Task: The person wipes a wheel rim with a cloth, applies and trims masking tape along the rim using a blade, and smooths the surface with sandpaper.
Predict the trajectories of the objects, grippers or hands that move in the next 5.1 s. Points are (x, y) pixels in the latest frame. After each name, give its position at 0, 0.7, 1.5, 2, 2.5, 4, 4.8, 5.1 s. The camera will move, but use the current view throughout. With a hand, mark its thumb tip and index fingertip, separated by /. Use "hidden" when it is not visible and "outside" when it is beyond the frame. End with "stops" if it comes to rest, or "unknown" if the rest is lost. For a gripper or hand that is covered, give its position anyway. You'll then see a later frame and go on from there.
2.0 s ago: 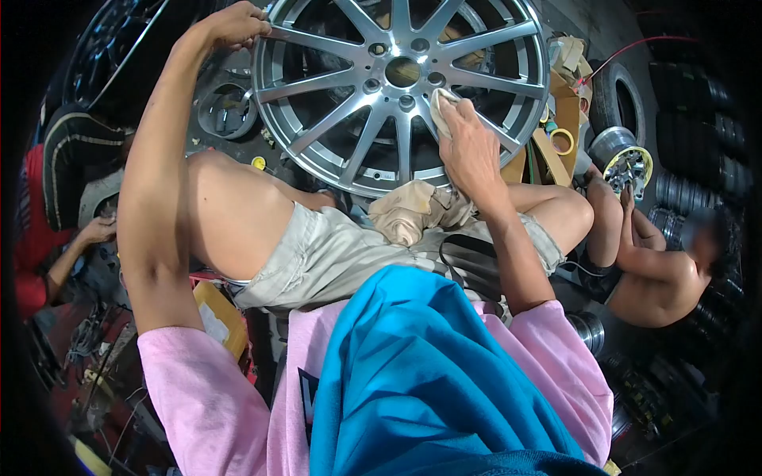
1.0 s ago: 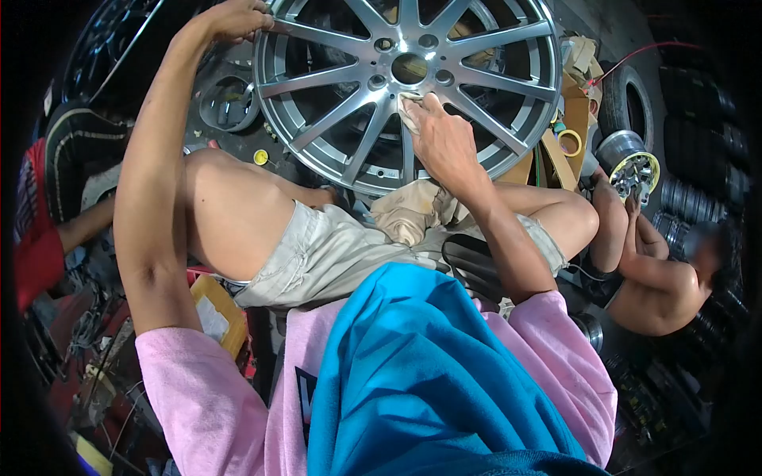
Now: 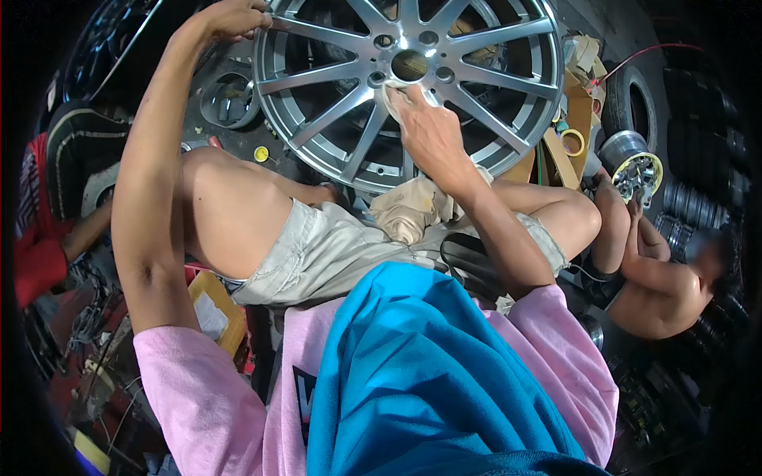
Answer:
beige wiping cloth: (399, 109) (431, 165) (425, 169) (425, 169) (425, 169) (439, 153) (456, 152) (454, 136)
left hand: (261, 24)/(264, 18) (261, 25)/(265, 19) (261, 25)/(261, 25) (264, 28)/(268, 25) (264, 28)/(267, 23) (391, 140)/(401, 124) (396, 203)/(381, 192) (372, 211)/(379, 195)
right hand: (407, 115)/(392, 89) (407, 81)/(405, 48) (395, 77)/(399, 42) (393, 79)/(391, 45) (391, 81)/(387, 48) (444, 94)/(406, 97) (435, 84)/(428, 59) (424, 74)/(413, 57)

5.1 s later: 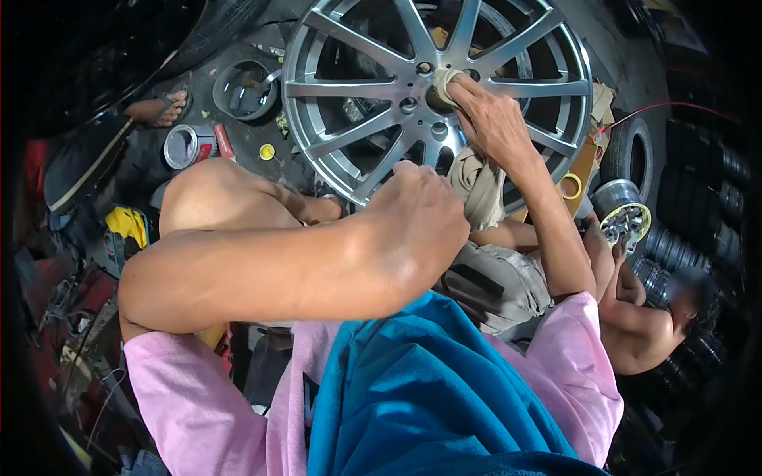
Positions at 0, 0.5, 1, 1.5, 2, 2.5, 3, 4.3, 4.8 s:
silver alloy wheel rim: (442, 96) (442, 96) (442, 96) (442, 96) (442, 96) (442, 96) (442, 96) (482, 67) (490, 64)
beige wiping cloth: (476, 181) (483, 182) (481, 184) (479, 182) (479, 193) (481, 185) (486, 198) (385, 204) (385, 204)
left hand: (404, 256)/(412, 240) (396, 253)/(405, 239) (409, 248)/(412, 235) (412, 256)/(417, 240) (414, 251)/(422, 240) (412, 251)/(419, 237) (319, 52)/(292, 53) outside outside
right hand: (460, 113)/(454, 94) (456, 111)/(447, 94) (456, 104)/(447, 89) (461, 109)/(453, 94) (443, 117)/(432, 99) (460, 108)/(453, 89) (516, 168)/(520, 165) (569, 154)/(547, 159) (548, 177)/(524, 169)

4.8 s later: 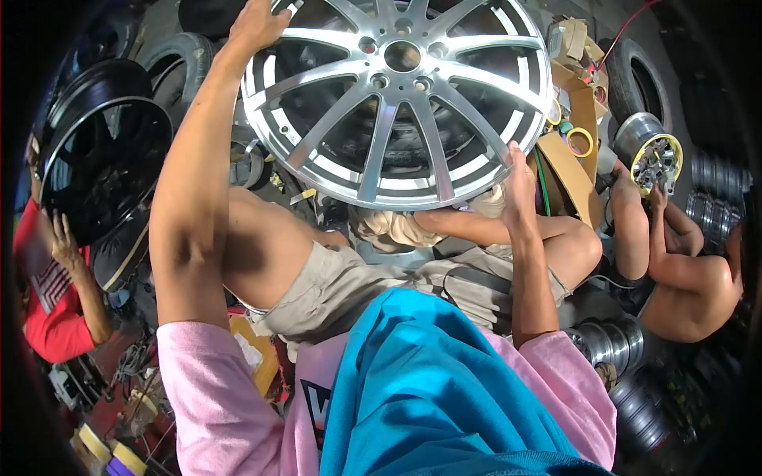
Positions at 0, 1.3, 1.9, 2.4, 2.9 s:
left hand: (284, 11)/outside (169, 184)/(177, 176) (288, 215)/(290, 220) (290, 215)/(290, 217) (280, 220)/(279, 221)
right hand: (515, 142)/(491, 144) (370, 243)/(376, 235) (396, 233)/(390, 222) (391, 223)/(388, 207) unknown

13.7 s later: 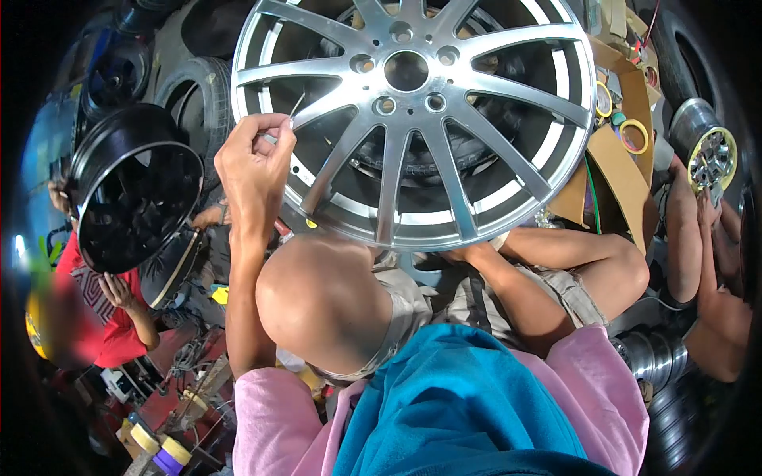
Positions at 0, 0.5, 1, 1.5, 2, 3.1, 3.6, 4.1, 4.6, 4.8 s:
thin metal pick: (292, 113) (242, 193) (276, 222) hidden hidden hidden hidden hidden hidden hidden
blade with yellow taped handle: hidden hidden (332, 213) (332, 213) hidden (345, 204) (341, 206) (297, 204) (212, 203) (360, 281)
left hand: (287, 127)/(281, 123) (239, 205)/(242, 204) (275, 230)/(278, 230) (343, 266)/(345, 260) (313, 269)/(315, 261) (333, 207)/(325, 211) (321, 220)/(319, 225) (305, 245)/(306, 246) (176, 264)/(185, 262) (302, 337)/(283, 326)

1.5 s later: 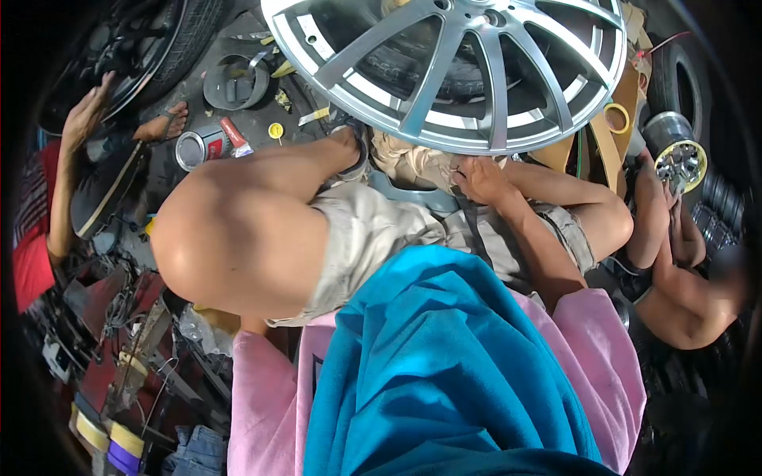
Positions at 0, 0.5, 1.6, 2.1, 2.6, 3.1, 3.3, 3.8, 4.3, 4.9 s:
blade with yellow taped handle: (313, 117) hidden (318, 116) (319, 114) (288, 89) (212, 34) (448, 142) (495, 161) (424, 76) (453, 93)
left hand: (318, 177)/(319, 171) (279, 180)/(282, 172) (307, 115)/(295, 120) (296, 125)/(290, 132) (287, 140)/(285, 144) (143, 80)/(152, 91) (429, 182)/(390, 158) (418, 221)/(391, 204) (368, 213)/(386, 188) (359, 184)/(342, 127)
right hand: (453, 178)/(458, 164) (379, 138)/(378, 136) (340, 157)/(337, 148) (410, 189)/(401, 176) (414, 196)/(415, 184) (496, 200)/(502, 174) (534, 213)/(571, 166) (499, 163)/(494, 157) (422, 99)/(420, 79) (458, 106)/(462, 95)

